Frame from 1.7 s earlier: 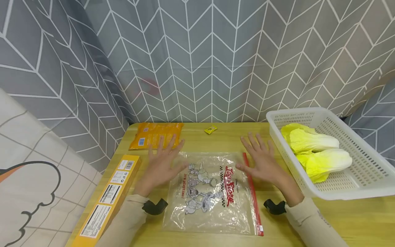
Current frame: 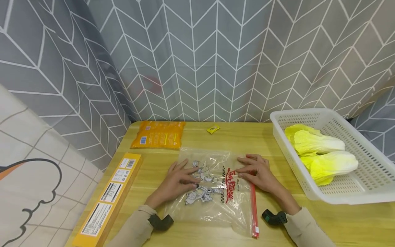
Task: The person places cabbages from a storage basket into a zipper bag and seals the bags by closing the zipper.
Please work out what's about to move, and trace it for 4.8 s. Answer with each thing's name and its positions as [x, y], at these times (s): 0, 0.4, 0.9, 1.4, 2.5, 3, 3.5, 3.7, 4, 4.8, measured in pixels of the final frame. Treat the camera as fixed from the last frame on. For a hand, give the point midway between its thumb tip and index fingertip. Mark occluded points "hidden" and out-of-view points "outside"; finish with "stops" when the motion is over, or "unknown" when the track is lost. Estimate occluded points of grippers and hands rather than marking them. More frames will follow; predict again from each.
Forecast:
clear Toy Story zipper bag: [213, 189] [214, 188] [211, 185] [208, 181] [201, 174] [196, 166] [195, 159] [194, 155] [193, 152] [192, 150]
left hand: [196, 186] [197, 185] [193, 178] [191, 174] [184, 169] [199, 174] [198, 174] [193, 172] [190, 171] [202, 182]
right hand: [237, 174] [237, 173] [235, 167] [234, 163] [223, 169] stops

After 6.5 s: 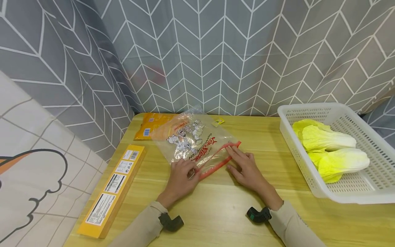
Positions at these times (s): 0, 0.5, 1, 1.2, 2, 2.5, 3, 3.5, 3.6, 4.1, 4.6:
clear Toy Story zipper bag: [194, 142] [192, 141] [191, 141] [191, 142] [191, 141] [191, 140] [191, 141] [191, 141] [191, 141] [189, 141] [185, 139]
right hand: [225, 158] [227, 158] [229, 153] [231, 151] [256, 137] [288, 131] [315, 136] [336, 147] [339, 149] [339, 157] [340, 157]

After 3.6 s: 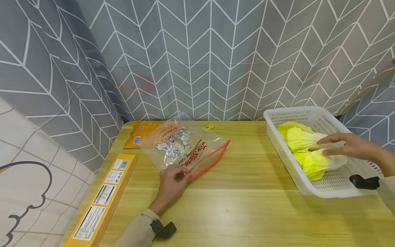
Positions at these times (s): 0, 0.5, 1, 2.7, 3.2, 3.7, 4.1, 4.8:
clear Toy Story zipper bag: [183, 146] [181, 146] [177, 145] [170, 141] stops
yellow-white napa cabbage: [320, 163] [321, 163] [322, 163] hidden hidden [335, 140] [305, 128] [264, 126]
left hand: [190, 175] [189, 174] [187, 174] [178, 169] stops

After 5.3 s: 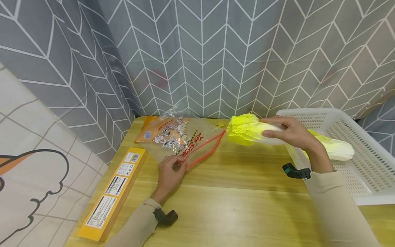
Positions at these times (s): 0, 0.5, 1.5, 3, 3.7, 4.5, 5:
clear Toy Story zipper bag: [180, 137] [178, 137] [177, 138] [181, 129] [180, 132] [180, 127] [176, 127]
yellow-white napa cabbage: [256, 131] [238, 146] [210, 154] [211, 137] [202, 149] [204, 133] [196, 140]
right hand: [261, 127] [243, 142] [215, 151] [217, 138] [209, 153] [215, 141] [207, 146]

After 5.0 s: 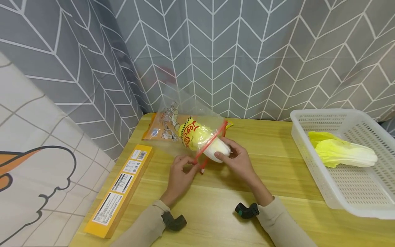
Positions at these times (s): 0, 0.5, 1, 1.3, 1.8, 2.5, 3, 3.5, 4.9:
yellow-white napa cabbage: [204, 140] [196, 137] [191, 141] [191, 142] [187, 140] [184, 141] stops
right hand: [216, 147] [206, 146] [202, 151] [202, 150] [200, 149] [199, 151] [212, 148] [234, 138] [319, 125]

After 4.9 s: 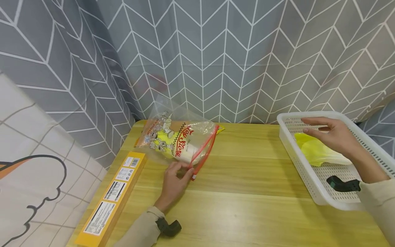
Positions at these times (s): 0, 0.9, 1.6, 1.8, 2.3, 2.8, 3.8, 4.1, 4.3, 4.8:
yellow-white napa cabbage: [325, 152] [325, 151] [325, 151] [326, 151] [325, 146] [319, 145] [317, 144] [317, 141] [318, 139] [324, 132]
right hand: [303, 126] [319, 143] [319, 147] [320, 145] [323, 139] [319, 138] [324, 147] [327, 143] [330, 139] [338, 128]

